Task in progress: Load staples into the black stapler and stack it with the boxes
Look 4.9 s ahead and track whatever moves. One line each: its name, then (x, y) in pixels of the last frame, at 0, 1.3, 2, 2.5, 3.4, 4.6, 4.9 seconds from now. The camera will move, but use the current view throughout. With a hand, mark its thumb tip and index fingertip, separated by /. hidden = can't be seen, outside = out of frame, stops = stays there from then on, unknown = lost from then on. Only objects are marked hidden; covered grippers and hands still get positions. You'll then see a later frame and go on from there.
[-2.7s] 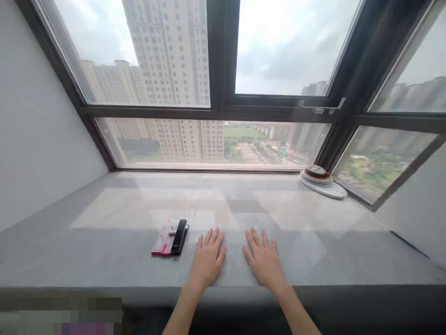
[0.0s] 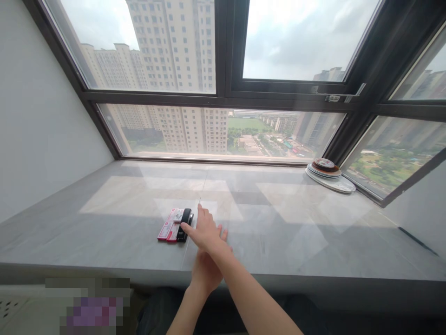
black stapler: (185, 225) (249, 223) (249, 224) (249, 224) (249, 224) (244, 231) (244, 230)
pink staple box: (173, 233) (173, 233) (232, 241) (249, 242) (247, 243) (243, 245) (243, 245)
left hand: (227, 249)/(229, 229) (224, 237)/(222, 222) (229, 248)/(232, 231) (234, 248)/(237, 231) (234, 248)/(236, 231) (229, 239)/(226, 232) (228, 239)/(226, 233)
right hand: (186, 224)/(199, 204) (282, 220)/(275, 216) (243, 236)/(244, 245) (261, 238)/(264, 244) (258, 243)/(258, 239) (233, 231)/(231, 230) (234, 231)/(231, 231)

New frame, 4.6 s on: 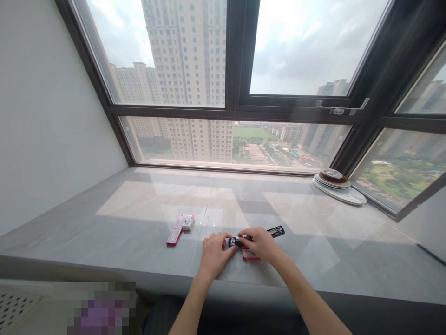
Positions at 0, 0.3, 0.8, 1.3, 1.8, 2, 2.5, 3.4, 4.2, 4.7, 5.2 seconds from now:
black stapler: (251, 239) (251, 239) (251, 239) (245, 238) (252, 237) (260, 236) (247, 242) stops
pink staple box: (250, 254) (250, 254) (250, 254) (250, 254) (250, 254) (256, 254) (238, 249) (237, 252) (237, 252) hidden hidden
pink staple box: (174, 235) (174, 235) (174, 235) (174, 235) (174, 235) (174, 235) (174, 235) (214, 249) (239, 249) stops
pink staple box: (180, 221) (180, 221) (180, 221) (180, 221) (180, 221) (180, 221) (180, 221) (180, 221) (180, 224) (229, 245) (239, 246)
left hand: (236, 247)/(233, 240) (236, 247)/(233, 240) (236, 246)/(233, 239) (236, 247)/(233, 239) (232, 253)/(243, 241) (244, 265)/(265, 258) (235, 261)/(238, 232) (215, 257)/(215, 239) (182, 230)/(184, 217) (230, 257)/(229, 236) (230, 243)/(229, 227)
right hand: (241, 239)/(238, 238) (241, 239)/(238, 239) (252, 244)/(252, 246) (250, 235)/(251, 232) (254, 236)/(255, 235) (260, 234)/(262, 232) (249, 240)/(244, 237) (247, 241)/(245, 237) (248, 241)/(244, 237) (246, 241)/(243, 237) (253, 244)/(254, 236)

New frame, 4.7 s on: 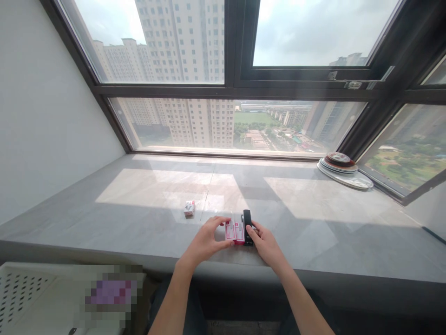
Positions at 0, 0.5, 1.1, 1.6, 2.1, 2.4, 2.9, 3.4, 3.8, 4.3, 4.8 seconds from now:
black stapler: (247, 228) (248, 228) (247, 226) (252, 224) (307, 216) (316, 215) stops
pink staple box: (240, 233) (240, 233) (240, 241) (246, 239) (303, 230) (311, 229) (305, 225) stops
pink staple box: (230, 231) (241, 231) (238, 230) (245, 230) (302, 222) (311, 221) (307, 220) stops
small white patterned box: (190, 208) (190, 208) (237, 217) (241, 215) (294, 206) (302, 205) stops
left hand: (231, 242)/(230, 221) (231, 229)/(229, 212) (234, 212)/(236, 212) (246, 215)/(240, 210) (301, 208)/(290, 207) (310, 204)/(297, 204) (241, 223)/(241, 215) (237, 230)/(233, 212) (236, 230)/(232, 212) unknown
right hand: (248, 226)/(244, 222) (255, 229)/(255, 221) (242, 246)/(243, 227) (250, 243)/(248, 226) (306, 227)/(313, 224) (313, 231)/(310, 224) (283, 240)/(280, 234) (258, 232)/(263, 216) unknown

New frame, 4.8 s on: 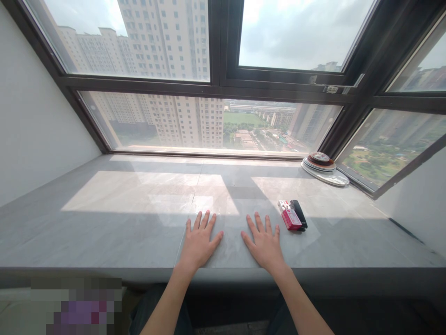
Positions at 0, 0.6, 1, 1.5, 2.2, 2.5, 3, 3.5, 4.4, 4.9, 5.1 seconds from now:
black stapler: (299, 215) (299, 215) (299, 215) (299, 215) (298, 215) (287, 215) (233, 222) (242, 228) (240, 229) (242, 227) (232, 230)
pink staple box: hidden hidden hidden hidden hidden hidden hidden (212, 229) (211, 230) (227, 247) (228, 249)
pink staple box: (290, 224) (290, 224) (290, 224) (290, 224) (290, 224) (279, 224) (216, 233) (203, 231) (170, 244) stops
pink staple box: (292, 219) (292, 219) (292, 219) (292, 219) (292, 219) (281, 219) (216, 225) (204, 223) (185, 219) stops
small white patterned box: (284, 206) (284, 206) (284, 206) (284, 206) (284, 206) (273, 206) (214, 212) stops

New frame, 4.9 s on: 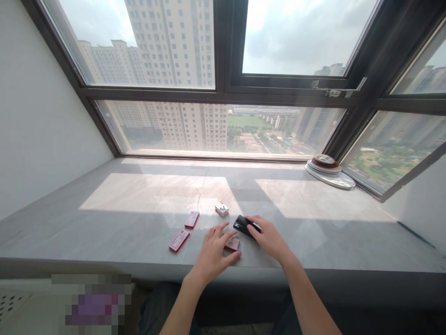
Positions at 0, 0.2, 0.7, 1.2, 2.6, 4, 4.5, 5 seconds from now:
black stapler: (246, 226) (237, 228) (250, 227) (249, 226) (249, 226) (246, 227) (237, 226) (243, 223)
pink staple box: (232, 245) (233, 247) (227, 244) (233, 244) (226, 244) (242, 242) (242, 243) (194, 244)
left hand: (237, 252)/(238, 234) (239, 254)/(240, 236) (225, 252)/(233, 234) (230, 250)/(229, 239) (227, 250)/(224, 243) (243, 250)/(236, 236) (241, 249)/(237, 244) (197, 246)/(190, 235)
right hand: (251, 225)/(244, 219) (234, 228)/(231, 220) (279, 216)/(271, 218) (240, 240)/(243, 249) (232, 245)/(232, 246) (262, 218)/(260, 217) (239, 227)/(240, 222) (246, 224)/(248, 221)

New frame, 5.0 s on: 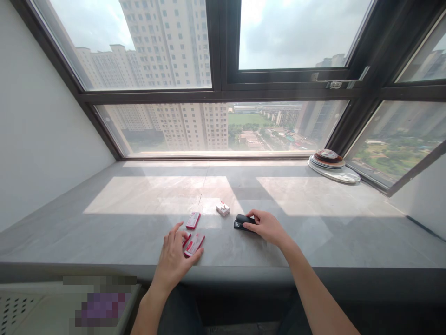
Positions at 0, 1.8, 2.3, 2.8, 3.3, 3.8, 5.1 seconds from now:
black stapler: (244, 222) (189, 224) stops
pink staple box: (195, 245) (179, 231) (176, 229) stops
small white patterned box: (223, 208) (182, 212) stops
left hand: (198, 247)/(191, 236) (182, 223)/(187, 215) (173, 222)/(179, 211) (235, 232)/(235, 217) (236, 235)/(234, 219) unknown
right hand: (247, 224)/(249, 221) (191, 226)/(192, 217) (200, 219)/(205, 209) (256, 233)/(256, 217) unknown

